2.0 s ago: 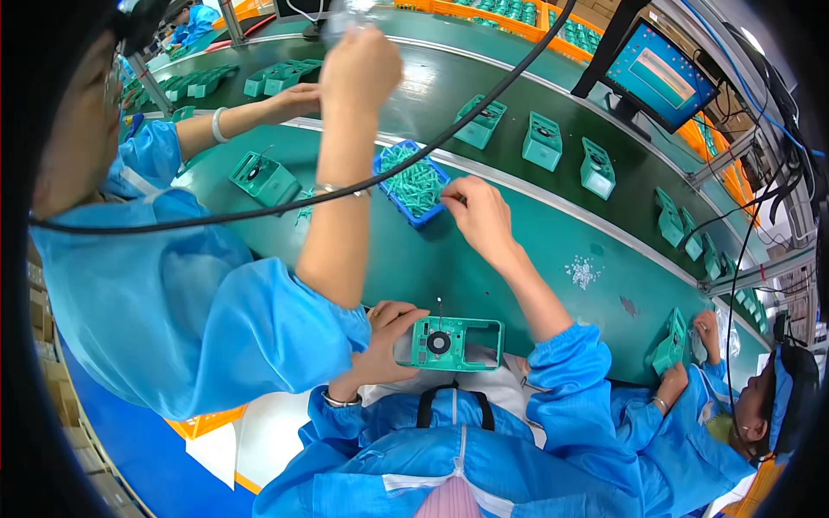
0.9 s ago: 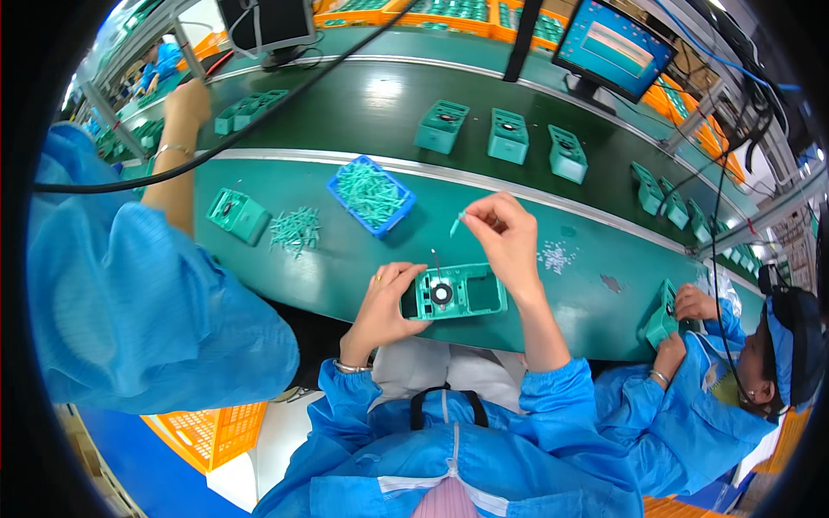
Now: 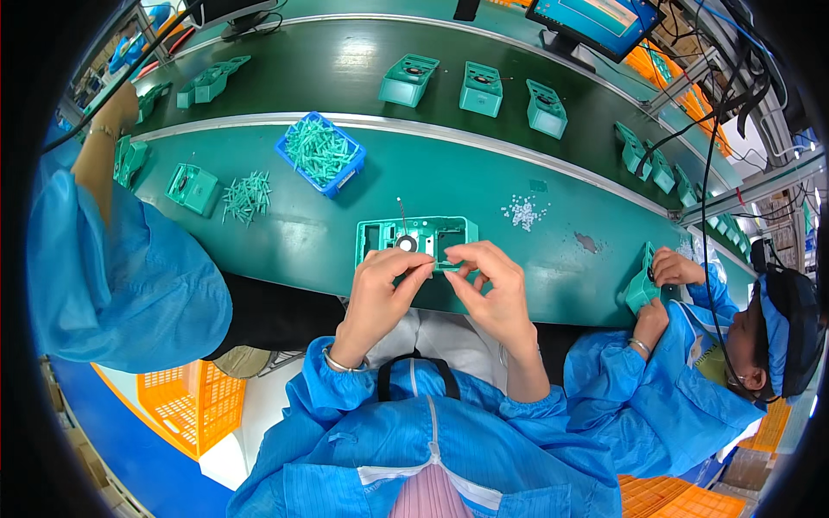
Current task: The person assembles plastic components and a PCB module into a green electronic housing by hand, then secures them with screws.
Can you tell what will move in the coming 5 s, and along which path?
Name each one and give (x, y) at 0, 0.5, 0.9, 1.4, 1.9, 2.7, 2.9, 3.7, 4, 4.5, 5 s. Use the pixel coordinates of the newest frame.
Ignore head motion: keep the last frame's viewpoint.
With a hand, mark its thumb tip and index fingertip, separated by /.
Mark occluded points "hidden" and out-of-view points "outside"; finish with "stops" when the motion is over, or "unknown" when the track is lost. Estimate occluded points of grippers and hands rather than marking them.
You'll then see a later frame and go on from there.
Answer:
small green plastic stick: (443, 264) (427, 227) (421, 217) (427, 219) (427, 217) (437, 212) (437, 212) (443, 211) (443, 210) (444, 209) (433, 212)
left hand: (429, 270)/(428, 262) (402, 236)/(404, 215) (422, 231)/(423, 205) (431, 228)/(427, 219) (429, 225)/(428, 218) (427, 222)/(430, 211) (427, 223)/(431, 210) (436, 217)/(433, 215) (436, 217)/(432, 216) (435, 217)/(433, 216) (429, 225)/(430, 212)
right hand: (449, 272)/(451, 262) (441, 238)/(446, 236) (435, 227)/(437, 223) (437, 223)/(441, 219) (437, 223)/(442, 218) (449, 215)/(452, 207) (451, 217)/(450, 208) (454, 213)/(450, 205) (455, 212)/(450, 206) (458, 213)/(451, 204) (444, 223)/(436, 206)

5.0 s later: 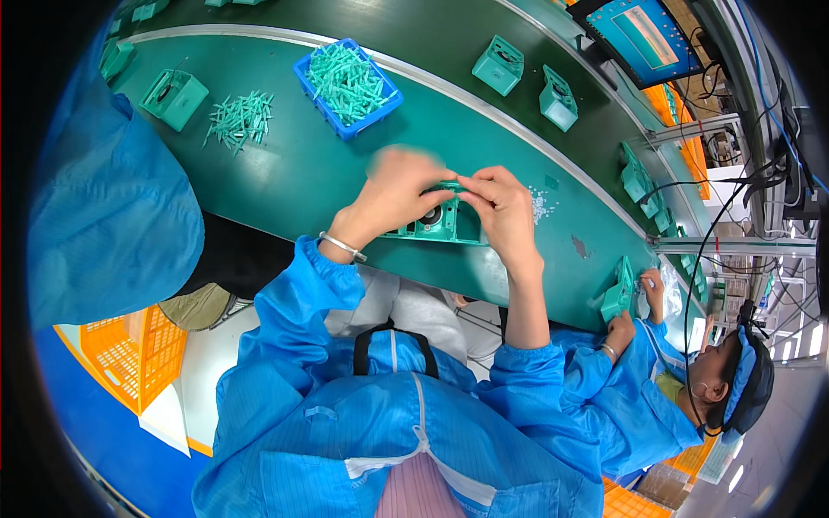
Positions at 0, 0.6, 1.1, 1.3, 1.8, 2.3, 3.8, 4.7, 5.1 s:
green plastic housing with speaker: (438, 216) (433, 215) (431, 214) (431, 215) (431, 214) (431, 214) (499, 76) (516, 60) (516, 60)
left hand: (446, 196)/(448, 182) (435, 198)/(437, 183) (440, 194)/(441, 183) (440, 190)/(440, 184) (437, 189)/(440, 184) (438, 189)/(438, 185) (393, 231)/(392, 223) (389, 239)/(387, 237) (399, 236)/(384, 245)
right hand: (462, 198)/(459, 179) (451, 191)/(451, 182) (455, 185)/(456, 186) (456, 186)/(456, 185) (454, 186)/(455, 180) (454, 187)/(452, 180) (490, 124)/(506, 123) (446, 186)/(454, 168) (455, 187)/(459, 167)

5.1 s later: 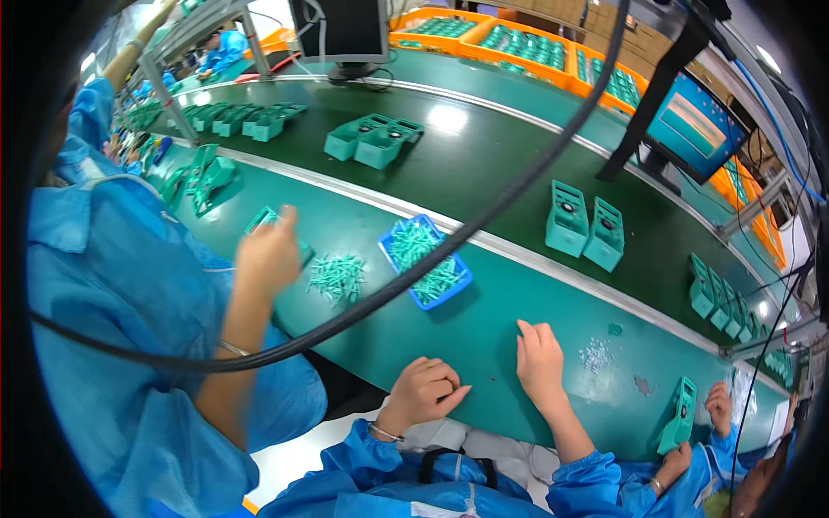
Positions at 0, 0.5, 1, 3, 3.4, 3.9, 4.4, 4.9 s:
green plastic housing with speaker: (387, 142) (387, 142) (384, 142) (508, 386) (517, 385) stops
left hand: (463, 387)/(449, 394) (463, 381)/(447, 390) (465, 389)/(449, 393) (500, 361)/(505, 350) (505, 365)/(510, 355) (511, 371)/(513, 359) stops
right hand: (518, 341)/(521, 323) (514, 294)/(516, 275) (379, 176)/(381, 148) (509, 360)/(513, 353) (515, 399)/(512, 393) (475, 273)/(468, 266) (472, 263)/(470, 263) (510, 293)/(508, 289)

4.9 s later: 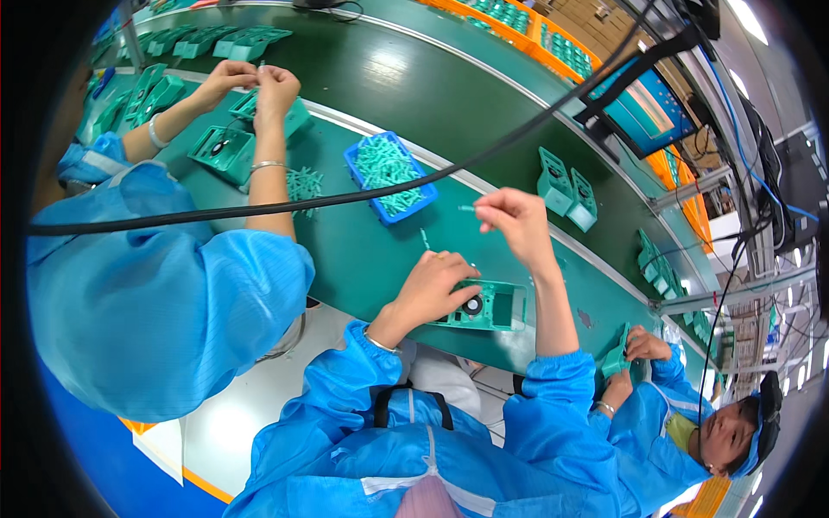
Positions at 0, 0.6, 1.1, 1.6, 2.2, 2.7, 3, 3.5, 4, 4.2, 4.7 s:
small green plastic stick: (469, 208) (483, 276) (480, 275) (480, 277) (484, 277) (482, 277) (490, 276) stops
right hand: (478, 211)/(476, 207) (495, 289)/(500, 285) (493, 285)/(499, 283) (491, 284)/(497, 282) (492, 285)/(498, 282) (489, 281)/(497, 279) (501, 282)/(506, 279) stops

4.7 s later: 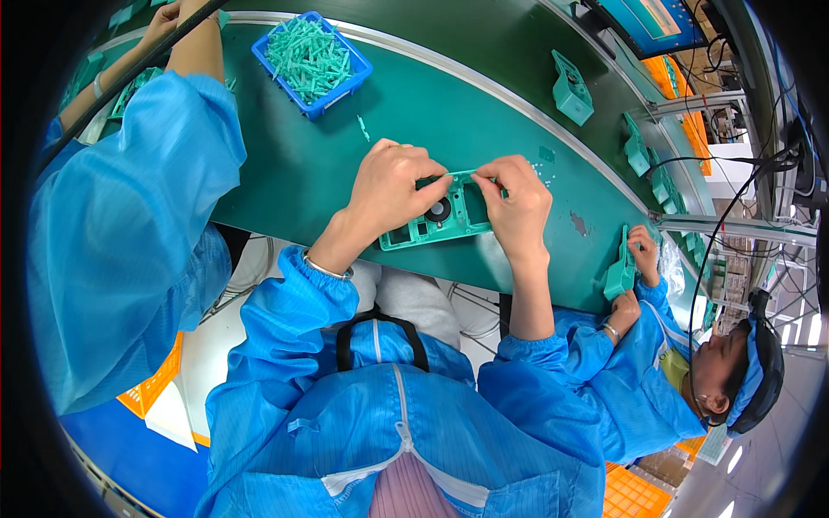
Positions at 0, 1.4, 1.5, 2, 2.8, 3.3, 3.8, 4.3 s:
small green plastic stick: (461, 172) (473, 167) (474, 166) (471, 160) (472, 163) (472, 164) (481, 163) (481, 165)
left hand: (446, 182)/(439, 178) (464, 174)/(458, 171) (464, 173)/(459, 171) (463, 172)/(457, 171) (463, 173)/(458, 171) (464, 171)/(460, 169) (467, 173)/(466, 170) (470, 172)/(466, 171)

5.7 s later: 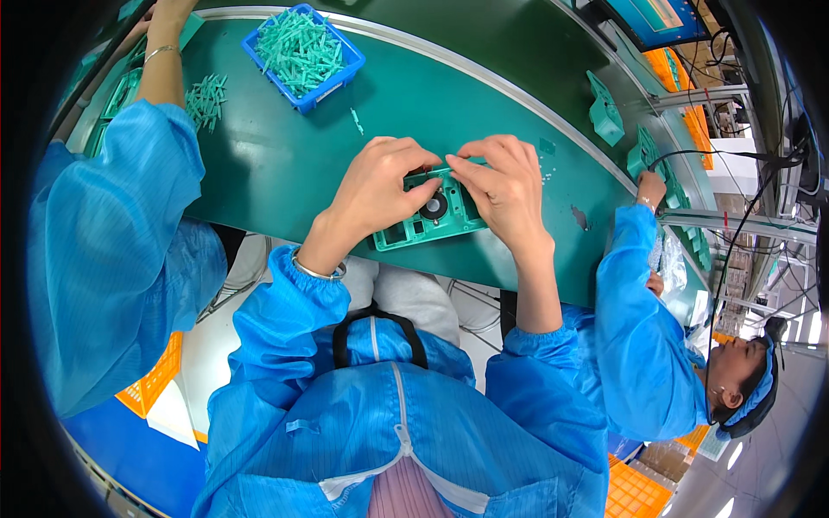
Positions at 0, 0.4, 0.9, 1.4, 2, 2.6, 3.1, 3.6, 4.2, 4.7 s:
small green plastic stick: (440, 170) (440, 171) (442, 169) (445, 167) (445, 171) (451, 174) (462, 168) (467, 167) (465, 167) hidden
left hand: (431, 184)/(434, 165) (431, 180)/(436, 171) (434, 178)/(436, 174) (433, 177)/(438, 170) (433, 177)/(439, 171) (432, 183)/(438, 173) (453, 181)/(453, 162) (458, 176)/(455, 166) (458, 174)/(452, 167) (399, 186)/(403, 142)
right hand: (458, 176)/(452, 162) (459, 176)/(451, 166) (453, 174)/(450, 168) (452, 173)/(451, 166) (451, 177)/(449, 165) (457, 185)/(454, 163) (477, 177)/(478, 161) (475, 174)/(475, 161) (473, 175)/(473, 160) (485, 175)/(488, 154)

